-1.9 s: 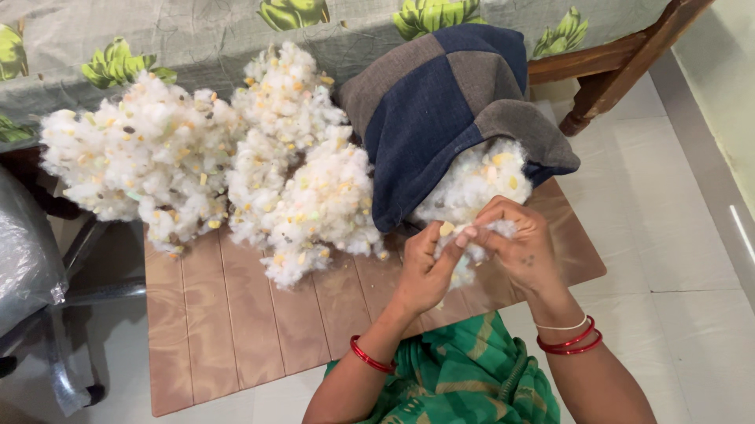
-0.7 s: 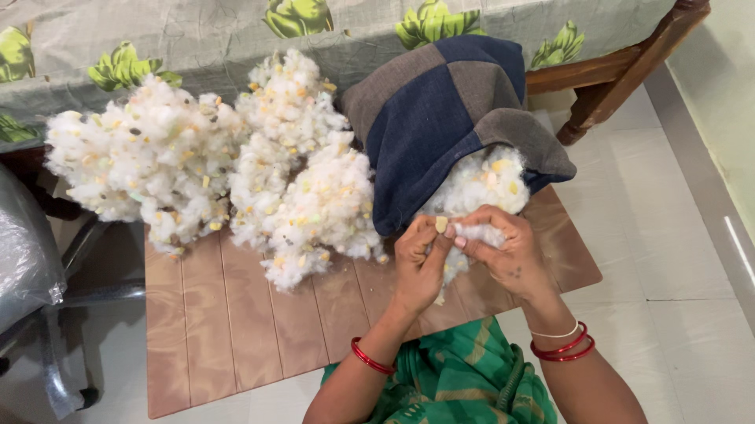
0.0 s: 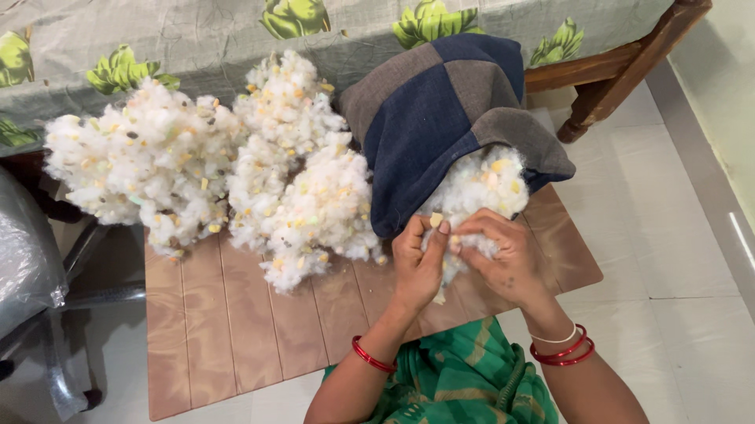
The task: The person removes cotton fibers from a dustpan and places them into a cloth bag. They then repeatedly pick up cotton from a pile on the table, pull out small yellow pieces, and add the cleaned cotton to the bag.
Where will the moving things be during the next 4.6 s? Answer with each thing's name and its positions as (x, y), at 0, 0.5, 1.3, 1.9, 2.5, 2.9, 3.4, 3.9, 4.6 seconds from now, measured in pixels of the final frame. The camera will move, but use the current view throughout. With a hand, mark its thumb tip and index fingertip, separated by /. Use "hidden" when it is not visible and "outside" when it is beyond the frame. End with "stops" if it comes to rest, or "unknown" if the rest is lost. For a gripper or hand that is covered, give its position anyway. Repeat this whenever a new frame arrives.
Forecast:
handful of white cotton with yellow bits: (454, 245) (465, 246) (433, 241) (442, 245) (434, 244) (445, 247) (449, 240) stops
left hand: (446, 223)/(445, 231) (461, 228)/(454, 249) (420, 226)/(434, 201) (436, 234)/(448, 212) (420, 221)/(425, 196) (433, 239)/(444, 213) (440, 229)/(450, 235) (432, 219)/(440, 227) (430, 217)/(433, 229)
right hand: (455, 249)/(456, 234) (466, 247)/(464, 224) (438, 234)/(460, 185) (462, 218)/(480, 177) (449, 291)/(458, 238) (455, 248)/(453, 231) (490, 220)/(488, 216) (459, 234)/(461, 232) (462, 239)/(455, 230)

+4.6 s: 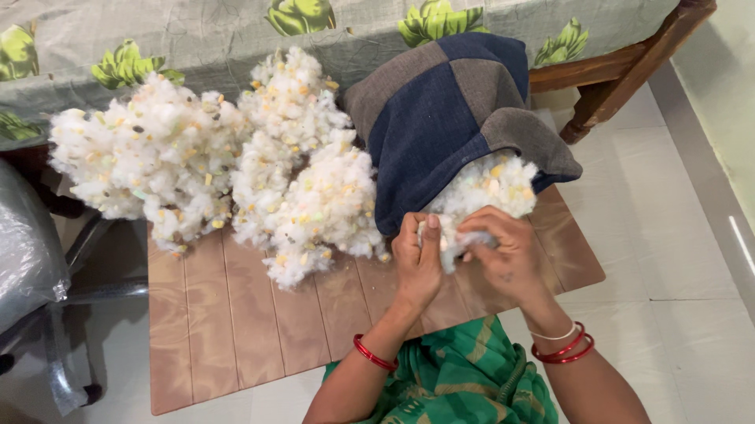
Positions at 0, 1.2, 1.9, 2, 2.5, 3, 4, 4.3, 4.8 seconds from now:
handful of white cotton with yellow bits: (451, 240) (455, 226) (458, 230) (456, 228) (461, 230) (471, 234) (460, 228) (424, 232) (423, 231)
left hand: (432, 216)/(435, 229) (404, 210)/(410, 219) (436, 223)/(441, 227) (441, 220)/(448, 225) (426, 211)/(431, 225) (445, 221)/(444, 230) (420, 207)/(424, 211) (429, 211)/(430, 213) (429, 214)/(425, 201)
right hand: (464, 238)/(458, 230) (510, 207)/(517, 203) (510, 211)/(515, 203) (496, 221)/(497, 207) (513, 221)/(514, 213) (501, 230)/(499, 219) (552, 218)/(552, 212) (462, 233)/(503, 182) (441, 217)/(460, 177)

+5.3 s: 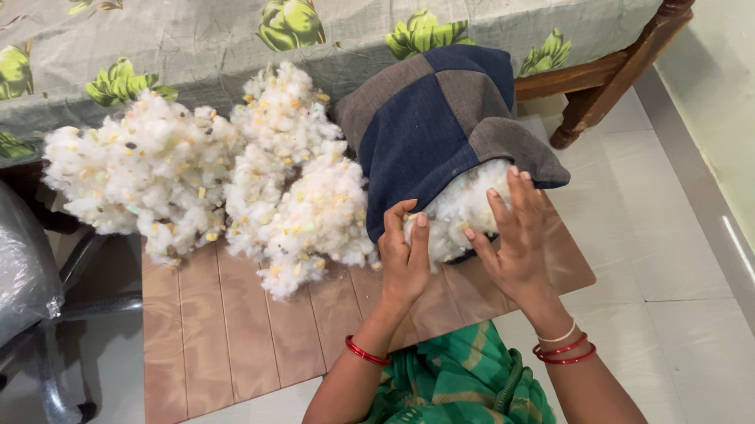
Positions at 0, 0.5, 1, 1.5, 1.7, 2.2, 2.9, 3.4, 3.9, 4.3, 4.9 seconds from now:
handful of white cotton with yellow bits: (413, 232) (458, 243) (474, 241) (459, 241) (461, 243) (468, 238) (475, 233) (475, 247) (476, 228) (480, 252) (487, 232)
left hand: (420, 216)/(415, 206) (450, 232)/(460, 217) (454, 234)/(458, 234) (450, 230)/(460, 237) (461, 245)/(466, 248) (445, 233)/(463, 244) (425, 227)/(434, 238) (455, 242)/(469, 243) (425, 226)/(436, 233) (461, 244)/(456, 257) (446, 232)/(453, 236)
right hand: (466, 228)/(490, 190) (467, 251)/(459, 238) (513, 226)/(513, 220) (473, 250)/(460, 231) (473, 244)/(470, 236) (486, 243)/(488, 217) (520, 228)/(525, 224) (470, 241)/(474, 231) (523, 219)/(529, 215) (487, 255)/(481, 240) (503, 241)/(504, 218)

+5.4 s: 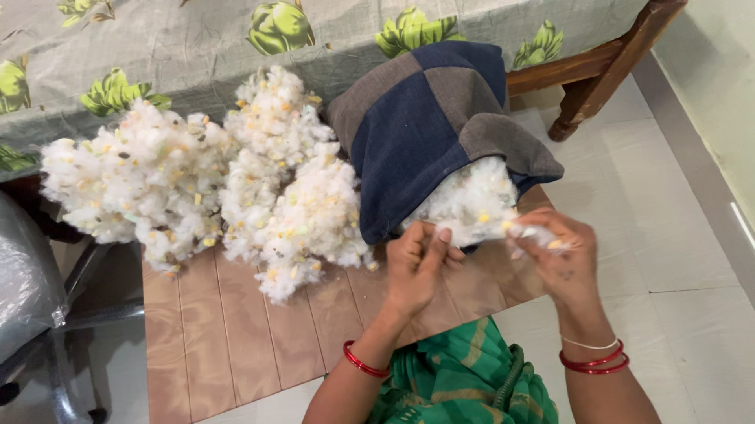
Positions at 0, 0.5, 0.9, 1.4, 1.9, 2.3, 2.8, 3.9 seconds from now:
handful of white cotton with yellow bits: (493, 230) (506, 232) (542, 227) (530, 173) (466, 154) (459, 172) (470, 173) (478, 176)
left hand: (446, 231)/(449, 242) (503, 257)/(505, 241) (498, 207)/(498, 190) (492, 127)/(481, 134) (469, 102)/(465, 127) (476, 113)/(464, 137) (478, 121)/(469, 141) (476, 138)/(466, 154)
right hand: (508, 236)/(512, 224) (499, 242)/(494, 213) (535, 228)/(551, 206) (500, 196)/(554, 160) (446, 197)/(447, 167) (472, 182)/(474, 155) (449, 235)/(454, 184) (422, 213)/(445, 186)

